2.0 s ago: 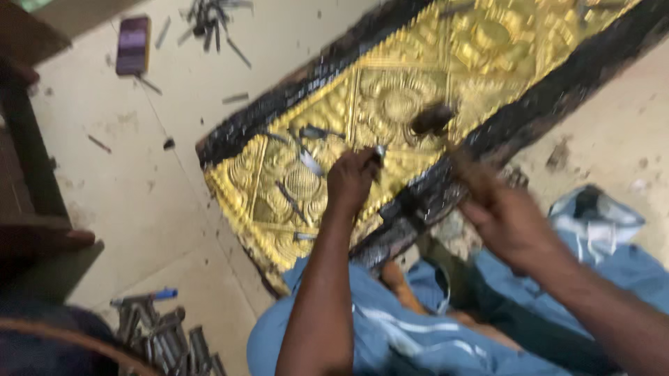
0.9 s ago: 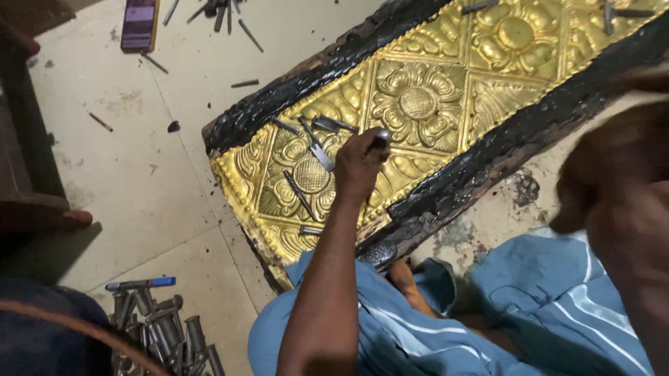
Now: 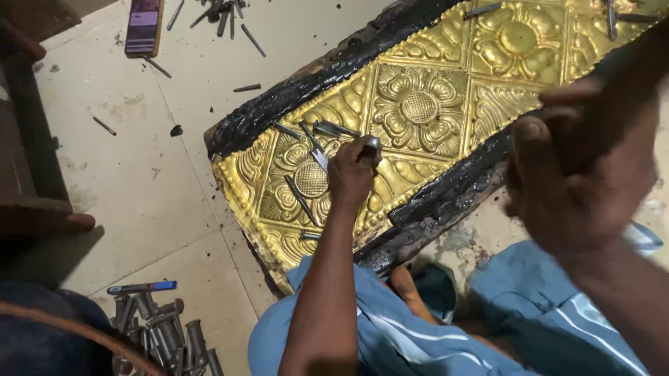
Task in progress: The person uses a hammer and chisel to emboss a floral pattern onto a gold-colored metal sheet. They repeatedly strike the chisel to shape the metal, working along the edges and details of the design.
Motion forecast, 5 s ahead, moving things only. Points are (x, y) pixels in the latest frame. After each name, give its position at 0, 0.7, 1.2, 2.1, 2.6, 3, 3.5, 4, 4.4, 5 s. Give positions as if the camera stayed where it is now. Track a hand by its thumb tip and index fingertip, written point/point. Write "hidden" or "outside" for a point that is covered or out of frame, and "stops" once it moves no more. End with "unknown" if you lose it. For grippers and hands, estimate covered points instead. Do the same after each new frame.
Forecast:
ball-peen hammer with wooden handle: (617, 99) (436, 137) (467, 104) (630, 131) (513, 130) (539, 143) (437, 179) (445, 176) (447, 175) (566, 166)
steel embossing chisel with rounded head: (368, 148) (367, 153) (364, 150) (375, 144) (383, 145) (381, 150) (375, 163) (379, 173) (382, 171) (384, 167)
left hand: (369, 152)/(376, 139) (365, 151)/(365, 136) (366, 161)/(365, 146) (377, 148)/(376, 134) (385, 152)/(384, 137) (382, 155)/(384, 144) (373, 169)/(382, 152) (383, 170)/(386, 154) stops
right hand: (490, 145)/(502, 137) (457, 197)/(461, 176) (478, 189)/(477, 149) (518, 158)/(529, 136) (486, 177)/(488, 151) (495, 174)/(505, 162) (467, 214)/(472, 197) (468, 222)/(468, 195) (466, 222)/(472, 208) (493, 207)/(500, 194)

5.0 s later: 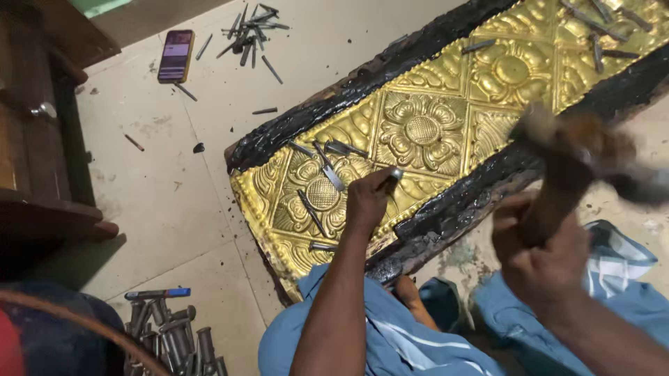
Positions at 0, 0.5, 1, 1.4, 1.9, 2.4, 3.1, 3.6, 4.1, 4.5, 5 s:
ball-peen hammer with wooden handle: (565, 180) (603, 255) (507, 233) (495, 221) (422, 203) (444, 212) (495, 251) (660, 229) (610, 272) (613, 280) (551, 244)
steel embossing chisel with rounded head: (391, 180) (345, 166) (345, 186) (376, 176) (388, 190) (389, 204) (392, 213) (391, 185) (391, 196) (394, 203) (398, 190)
left hand: (393, 179)/(396, 167) (353, 172)/(352, 159) (360, 187)/(353, 171) (386, 185)/(384, 169) (388, 199)/(398, 183) (387, 207)/(399, 189) (385, 212)/(398, 198) (387, 192)/(392, 178) (389, 200)/(398, 188) (397, 204)/(399, 196) (397, 199)/(399, 190)
right hand: (495, 218)/(502, 206) (547, 265)/(538, 256) (490, 258)/(492, 246) (497, 270)/(500, 256) (457, 249)/(460, 234) (470, 262)/(470, 238) (483, 269)/(480, 246) (548, 228)/(545, 231) (500, 250)/(504, 230) (498, 260)/(502, 249) (506, 244)/(504, 235)

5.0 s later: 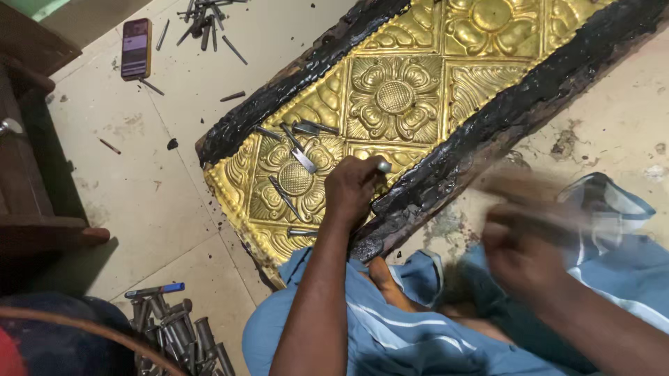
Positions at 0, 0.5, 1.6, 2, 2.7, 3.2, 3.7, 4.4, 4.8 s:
ball-peen hammer with wooden handle: (533, 214) (437, 184) (545, 210) (512, 205) (513, 153) (585, 203) (442, 192) (534, 218) (522, 200)
steel embossing chisel with rounded head: (379, 170) (373, 162) (385, 181) (385, 182) (372, 157) (374, 170) (384, 174) (392, 178) (395, 172)
left hand: (379, 179)/(380, 170) (372, 172)/(379, 160) (383, 189)/(386, 176) (381, 187)/(385, 177) (369, 165)/(373, 151) (371, 170)/(376, 157) (384, 178)/(390, 165) (386, 179)/(391, 170) (389, 176)/(395, 168)
right hand: (487, 218)/(483, 209) (468, 229)/(458, 198) (486, 238)/(483, 205) (472, 235)/(480, 223) (480, 217)/(490, 191) (472, 220)/(472, 189) (471, 234)/(476, 212) (471, 232)/(476, 221) (486, 225)/(491, 217)

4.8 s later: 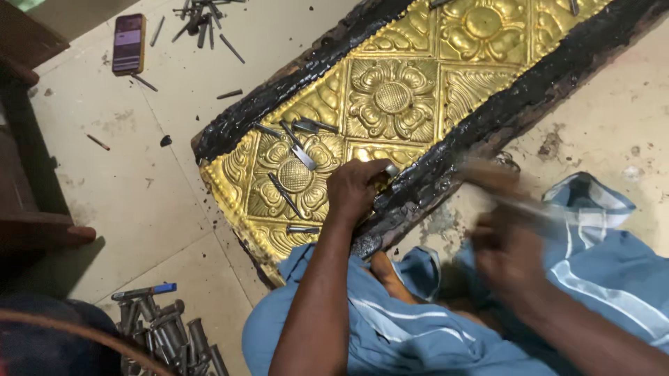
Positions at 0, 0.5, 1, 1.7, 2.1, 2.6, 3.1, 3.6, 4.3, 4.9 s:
ball-peen hammer with wooden handle: (507, 201) (443, 185) (537, 83) (406, 173) (397, 170) (417, 173) (431, 170) (453, 143) (538, 98) (409, 184)
steel embossing chisel with rounded head: (387, 174) (388, 173) (355, 155) (358, 160) (359, 168) (368, 170) (381, 178) (346, 154) (365, 153) (361, 174)
left hand: (381, 178)/(387, 171) (380, 176)/(388, 166) (348, 159)/(355, 139) (356, 165)/(359, 152) (361, 168)/(363, 154) (368, 171)/(373, 158) (376, 179)/(381, 175) (344, 167)/(352, 147) (362, 163)/(367, 155) (368, 175)/(370, 162)
right hand: (475, 224)/(478, 217) (461, 232)/(466, 216) (489, 167)/(502, 164) (432, 207)/(432, 191) (435, 203)/(426, 173) (446, 212)/(449, 193) (450, 225)/(452, 196) (469, 205)/(477, 176) (497, 198)/(506, 172) (453, 215)/(435, 190)

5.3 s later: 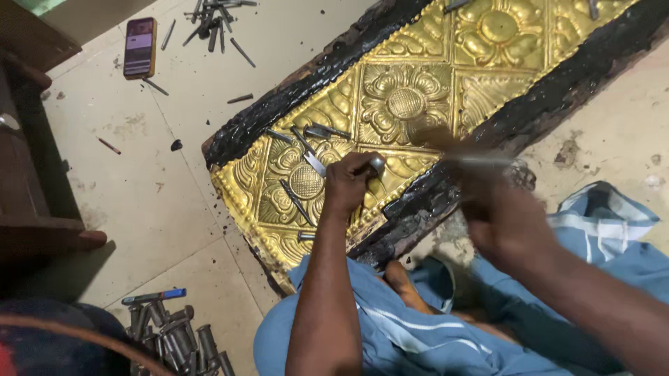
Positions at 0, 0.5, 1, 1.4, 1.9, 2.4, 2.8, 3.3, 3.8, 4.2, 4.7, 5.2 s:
ball-peen hammer with wooden handle: (473, 172) (437, 178) (457, 172) (450, 172) (481, 141) (545, 114) (467, 129) (489, 146) (417, 151) (391, 143) (388, 133) (409, 121)
steel embossing chisel with rounded head: (372, 167) (382, 156) (380, 162) (385, 165) (376, 151) (379, 152) (366, 147) (338, 138) (345, 148) (355, 146) (341, 136) (352, 148)
left hand: (370, 170)/(375, 157) (379, 165)/(386, 151) (385, 164)/(389, 145) (386, 171)/(388, 156) (371, 157)/(378, 152) (369, 160)/(378, 149) (360, 159)/(364, 142) (337, 146)/(339, 124) (353, 143)/(358, 137) (359, 154)/(358, 139) (353, 143)/(353, 132) (348, 152)/(350, 132)
right hand: (468, 192)/(470, 180) (470, 223)/(457, 181) (481, 219)/(477, 186) (473, 221)/(482, 200) (485, 202)/(490, 181) (509, 196)/(525, 177) (484, 202)/(485, 166) (481, 191)/(500, 192) (440, 195)/(424, 153) (432, 176)/(427, 141) (435, 164)/(435, 147) (442, 167)/(449, 155)

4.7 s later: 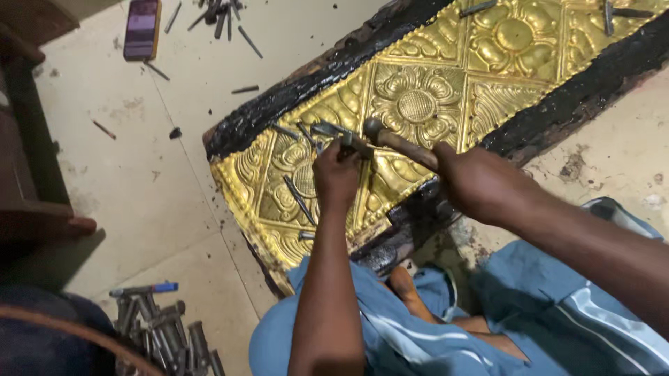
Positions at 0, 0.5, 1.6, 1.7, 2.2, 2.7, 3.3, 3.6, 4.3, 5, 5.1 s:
ball-peen hammer with wooden handle: (403, 146) (426, 136) (629, 183) (429, 169) (453, 153) (502, 119) (600, 185) (577, 132) (449, 174) (448, 193) (446, 190)
steel embossing chisel with rounded head: (352, 145) (362, 158) (377, 154) (380, 157) (381, 157) (383, 152) (386, 164) (383, 158) (385, 171) (389, 179) (382, 173)
left hand: (364, 153)/(365, 142) (358, 161)/(361, 142) (376, 159)/(378, 144) (382, 163)/(382, 152) (384, 160)/(390, 145) (376, 156)/(382, 153) (382, 166)/(393, 162) (374, 166)/(378, 156) (380, 169)/(393, 156) (382, 181)/(391, 166) (379, 178)/(390, 166)
right hand: (448, 180)/(448, 163) (455, 183)/(463, 172) (502, 189)/(510, 168) (471, 202)/(474, 180) (470, 209)/(462, 167) (496, 193)/(498, 167) (497, 206)/(502, 193) (513, 203)/(529, 188) (467, 228)/(477, 208) (478, 228)/(487, 226) (470, 240)/(474, 221)

